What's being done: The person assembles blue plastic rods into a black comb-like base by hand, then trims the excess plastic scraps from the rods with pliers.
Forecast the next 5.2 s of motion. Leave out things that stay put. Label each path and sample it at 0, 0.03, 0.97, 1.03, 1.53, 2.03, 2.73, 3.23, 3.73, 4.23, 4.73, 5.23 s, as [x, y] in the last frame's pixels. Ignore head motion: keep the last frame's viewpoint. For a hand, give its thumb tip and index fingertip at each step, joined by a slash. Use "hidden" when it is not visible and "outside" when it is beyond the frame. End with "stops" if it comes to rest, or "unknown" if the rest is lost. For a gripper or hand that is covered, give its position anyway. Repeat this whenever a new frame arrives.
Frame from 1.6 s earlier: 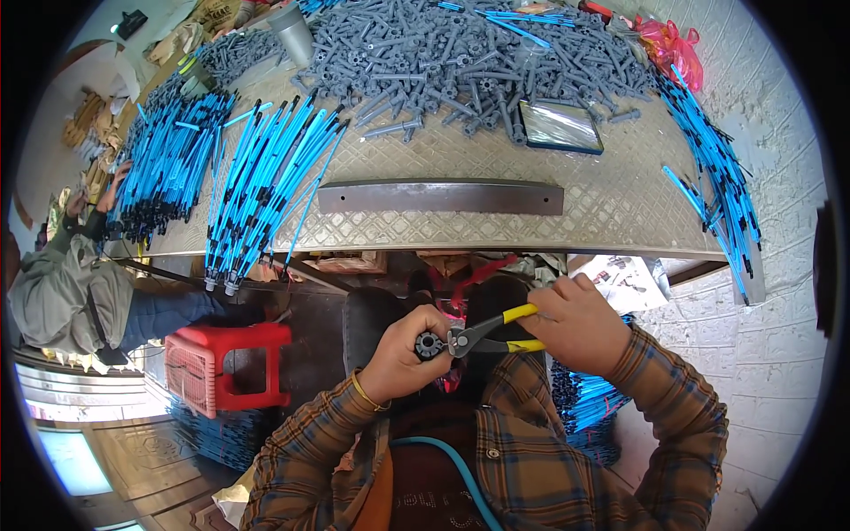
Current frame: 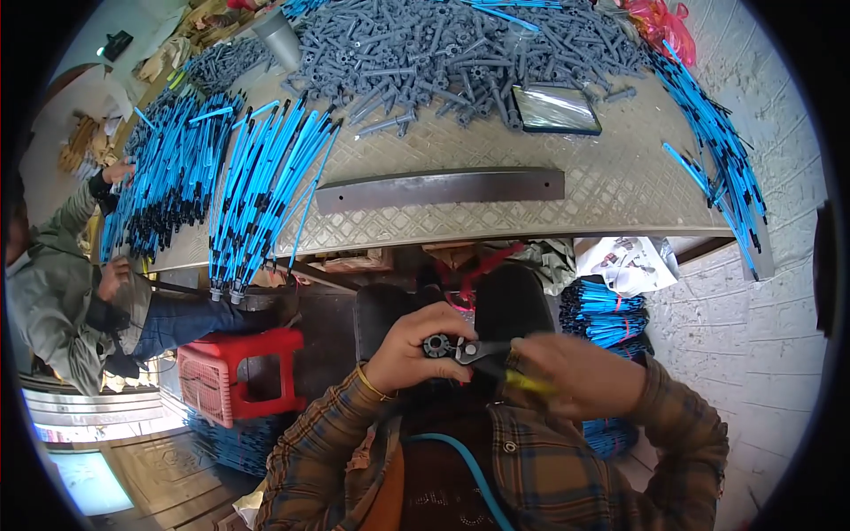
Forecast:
yellow-handled pliers: [505, 361] [507, 355] [511, 377] [513, 368] [523, 375] [523, 372] [494, 317] [444, 323] [471, 354] [481, 364] [477, 366] [484, 350]
blue rod assembly with black joints and gray hub: [440, 352] [440, 351] [447, 351] [451, 350] [458, 356] [457, 355] [439, 347] [423, 353] stops
left hand: [466, 388]/[473, 337] [467, 388]/[474, 336] [473, 389]/[490, 334] [475, 386]/[492, 332] [483, 389]/[499, 337] [484, 384]/[500, 340] [443, 329]/[442, 283] [432, 364]/[427, 319] [436, 368]/[430, 345] [444, 369]/[441, 348] [442, 372]/[438, 353] [439, 361]/[430, 344]
right hand: [543, 403]/[517, 367] [543, 401]/[519, 361] [537, 403]/[514, 392] [538, 402]/[517, 388] [548, 379]/[542, 396] [544, 383]/[536, 391] [507, 353]/[509, 334] [448, 352]/[449, 334] [489, 375]/[488, 367] [507, 393]/[510, 381] [482, 383]/[481, 387] [495, 378]/[483, 357]

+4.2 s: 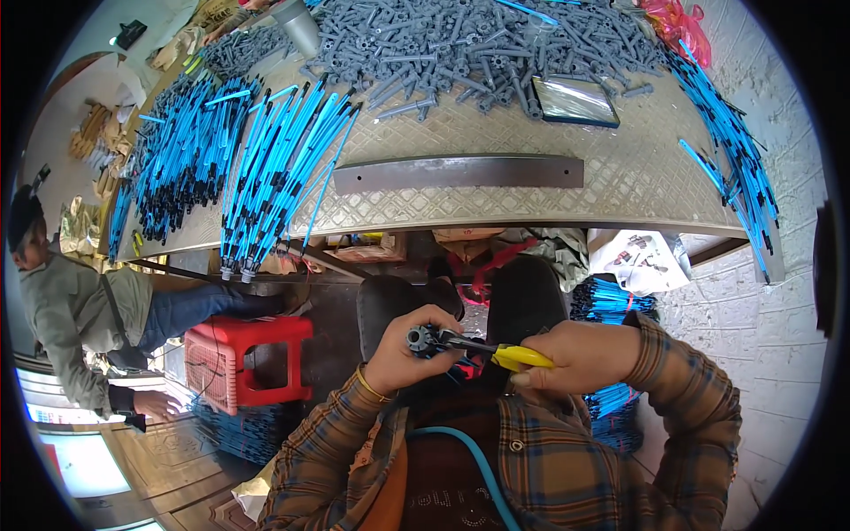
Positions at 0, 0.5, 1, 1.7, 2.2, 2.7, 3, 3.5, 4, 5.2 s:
yellow-handled pliers: [494, 353] [488, 357] [496, 340] [507, 340] [512, 338] [516, 337] [519, 350] [524, 348] [523, 358] [520, 367]
blue rod assembly with black joints and gray hub: [444, 349] [439, 348] [438, 346] [444, 347] [444, 350] [445, 345] [455, 347] [460, 331] stops
left hand: [455, 358]/[453, 337] [453, 361]/[450, 341] [450, 350]/[442, 332] [458, 349]/[451, 333] [463, 362]/[460, 348] [467, 362]/[468, 345] [479, 355]/[472, 332] [481, 349]/[485, 320] [475, 356]/[482, 326] [475, 366]/[491, 324]
right hand: [520, 382]/[522, 371] [493, 375]/[492, 379] [507, 369]/[495, 347] [537, 361]/[522, 337] [544, 364]/[523, 338] [550, 365]/[529, 342] [538, 378]/[542, 356] [529, 360]/[524, 358] [549, 376]/[527, 372] [544, 398]/[528, 392]

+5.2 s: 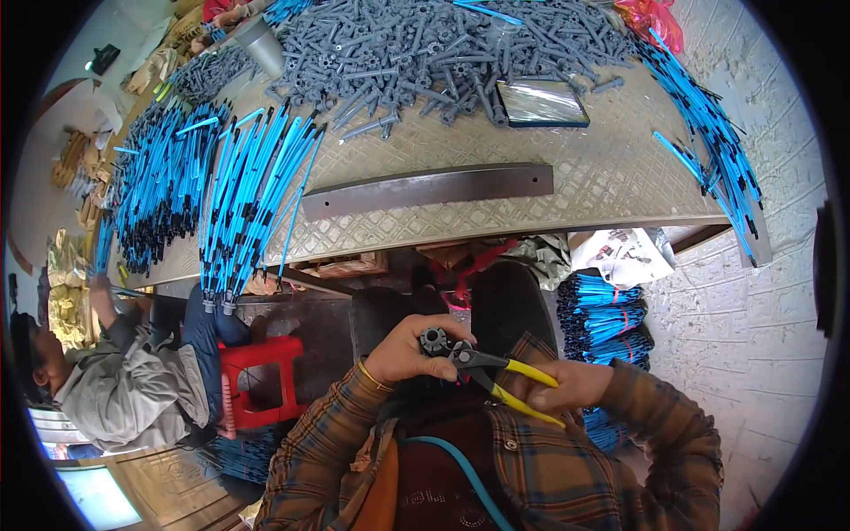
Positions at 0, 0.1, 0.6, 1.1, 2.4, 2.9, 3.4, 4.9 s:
yellow-handled pliers: [503, 377] [504, 383] [497, 382] [508, 373] [511, 381] [509, 370] [484, 353] [636, 179]
blue rod assembly with black joints and gray hub: [438, 349] [443, 352] [432, 356] [438, 351] [440, 366] [446, 362] [437, 360] [445, 383]
left hand: [456, 382]/[471, 338] [457, 387]/[470, 345] [458, 388]/[462, 347] [462, 387]/[471, 346] [467, 396]/[475, 367] [467, 383]/[469, 363] [442, 363]/[446, 323] [350, 326]/[370, 322]
right hand: [529, 406]/[514, 400] [539, 401]/[511, 406] [526, 403]/[500, 388] [542, 401]/[509, 385] [533, 394]/[523, 400] [525, 395]/[526, 383] [500, 379]/[512, 359] [443, 405]/[413, 373]

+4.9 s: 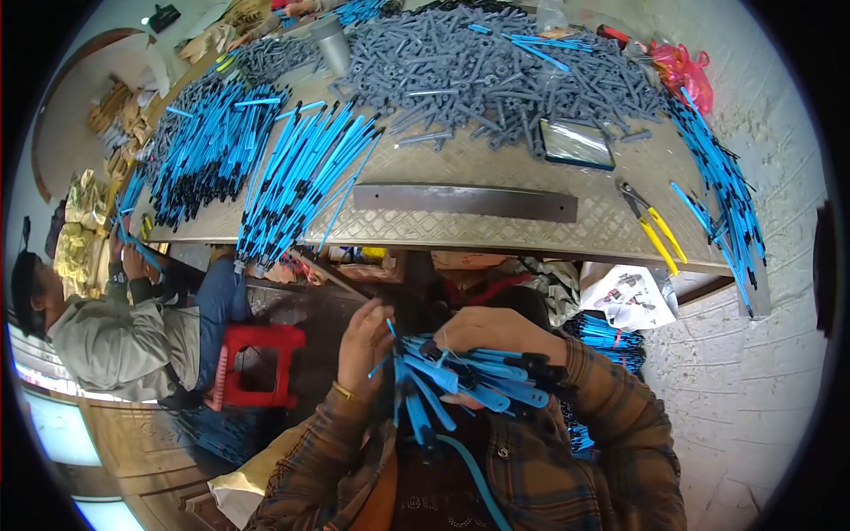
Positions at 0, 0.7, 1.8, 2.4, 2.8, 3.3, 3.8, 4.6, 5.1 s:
blue rod assembly with black joints and gray hub: [458, 374] [413, 387] [443, 369] [461, 389] [440, 383] [435, 399] [435, 403] [444, 396] [442, 404]
gray plastic tube with notched hub: [425, 138] [425, 138] [425, 138] [461, 212] [443, 365] [434, 386] [434, 390] [440, 387] [442, 400]
left hand: [375, 311]/[393, 312] [389, 363]/[407, 375] [427, 328]/[437, 329] [445, 218]/[449, 204] [431, 367]/[444, 350] [422, 390]/[439, 370] [423, 410]/[440, 374] [438, 398]/[439, 372] [425, 416]/[434, 384]
right hand: [458, 388]/[438, 351] [466, 404]/[427, 336] [444, 391]/[425, 377] [464, 399]/[439, 372] [452, 400]/[441, 388] [441, 407]/[434, 391] [442, 410]/[436, 392] [455, 387]/[450, 384] [450, 402]/[443, 392]

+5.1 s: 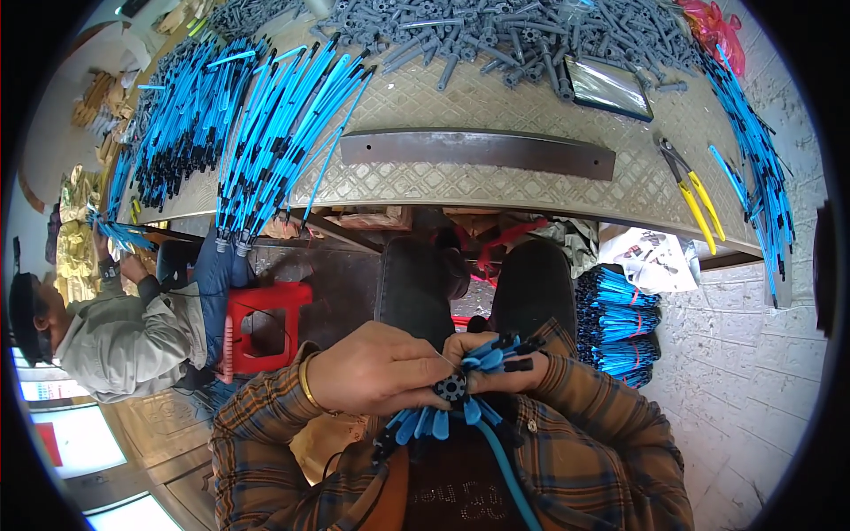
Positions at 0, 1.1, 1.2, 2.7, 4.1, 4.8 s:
yellow-handled pliers: [689, 189] [689, 189] [689, 189] [689, 189] [509, 279] [500, 284]
blue rod assembly with black joints and gray hub: [452, 392] [418, 286] [418, 286] [452, 317] [429, 296] [425, 295]
gray plastic tube with notched hub: [452, 386] [416, 291] [416, 291] [440, 317] [413, 292] [408, 294]
left hand: [432, 406]/[442, 374] [427, 303]/[408, 260] [425, 302]/[409, 260] [458, 326]/[454, 306] [450, 325]/[456, 286] [449, 326]/[451, 295]
right hand: [461, 389]/[453, 372] [414, 313]/[418, 275] [415, 315]/[418, 276] [467, 324]/[473, 305] [543, 272]/[533, 248] [536, 272]/[521, 248]

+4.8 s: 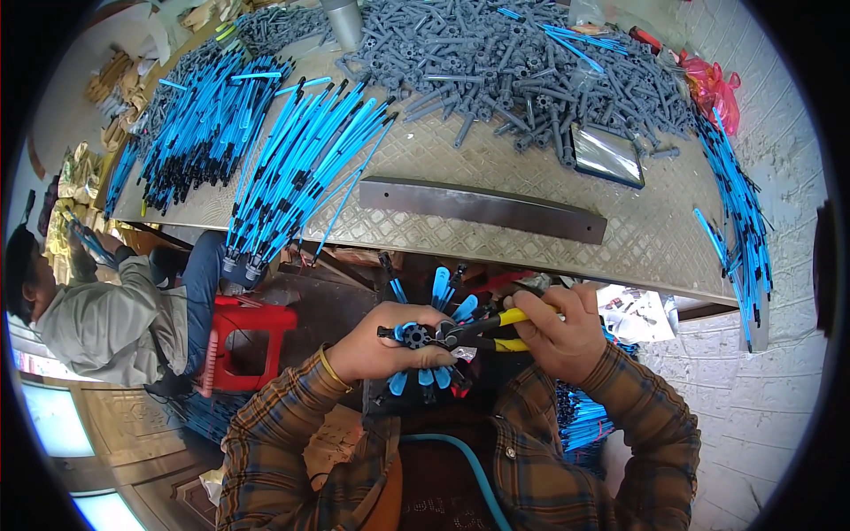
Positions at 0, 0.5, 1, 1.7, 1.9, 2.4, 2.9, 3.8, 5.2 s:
yellow-handled pliers: [495, 332] [495, 393] [500, 372] [507, 367] [499, 396] [514, 380] [513, 381] [503, 354] [490, 362]
blue rod assembly with black joints and gray hub: [426, 337] [430, 364] [426, 350] [438, 351] [439, 360] [442, 355] [430, 345] stops
gray plastic tube with notched hub: [414, 336] [423, 359] [420, 347] [432, 346] [434, 356] [437, 351] [425, 342] [425, 342] [421, 348]
left hand: [446, 367]/[450, 339] [442, 399]/[461, 356] [441, 390]/[456, 346] [452, 387]/[467, 345] [450, 392]/[465, 354] [454, 389]/[468, 348] [448, 383]/[470, 337] [449, 388]/[472, 324] [443, 397]/[471, 334]
right hand: [527, 323]/[517, 302] [524, 412]/[494, 403] [524, 398]/[504, 356] [517, 407]/[499, 363] [521, 417]/[485, 394] [514, 406]/[503, 373] [519, 409]/[501, 405] [516, 375]/[509, 350] [506, 382]/[496, 356]

